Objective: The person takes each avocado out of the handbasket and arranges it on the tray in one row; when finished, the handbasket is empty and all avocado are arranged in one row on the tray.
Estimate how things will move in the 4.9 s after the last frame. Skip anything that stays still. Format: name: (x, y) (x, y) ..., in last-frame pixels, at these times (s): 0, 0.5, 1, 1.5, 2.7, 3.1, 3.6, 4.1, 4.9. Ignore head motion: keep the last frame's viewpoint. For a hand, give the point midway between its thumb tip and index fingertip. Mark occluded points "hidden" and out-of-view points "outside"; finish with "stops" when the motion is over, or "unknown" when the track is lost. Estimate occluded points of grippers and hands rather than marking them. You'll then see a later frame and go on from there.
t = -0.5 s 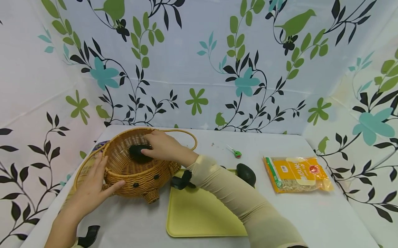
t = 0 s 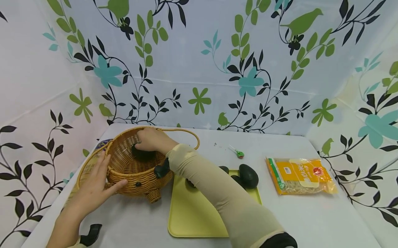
dark green avocado: (143, 152) (143, 151) (142, 152) (142, 158) (139, 152) (137, 146) (142, 140) (150, 131) (189, 116)
right hand: (136, 145) (139, 143) (136, 148) (137, 157) (134, 152) (130, 146) (133, 139) (142, 128) (183, 111)

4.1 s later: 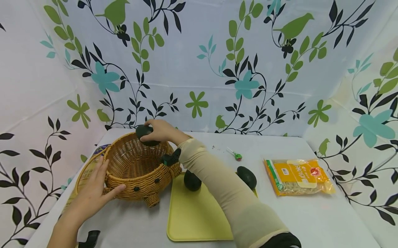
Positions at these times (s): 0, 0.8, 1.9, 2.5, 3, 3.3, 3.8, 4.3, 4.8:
dark green avocado: (147, 135) (186, 119) (209, 134) (200, 152) (191, 167) (188, 171) (185, 173) (184, 175) (186, 187)
dark green avocado: (192, 179) (192, 179) (192, 179) (192, 179) (192, 179) (192, 179) (192, 179) (197, 177) (202, 176)
right hand: (140, 132) (180, 114) (202, 129) (192, 146) (182, 162) (178, 165) (176, 165) (177, 169) (180, 175)

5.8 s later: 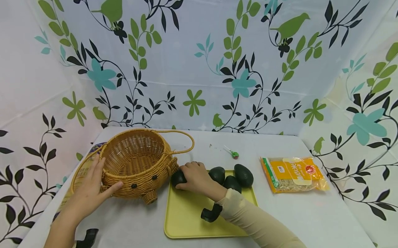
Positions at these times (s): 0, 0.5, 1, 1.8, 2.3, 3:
right hand: (175, 177) (177, 176) (226, 183) (229, 186) (233, 183) (229, 184)

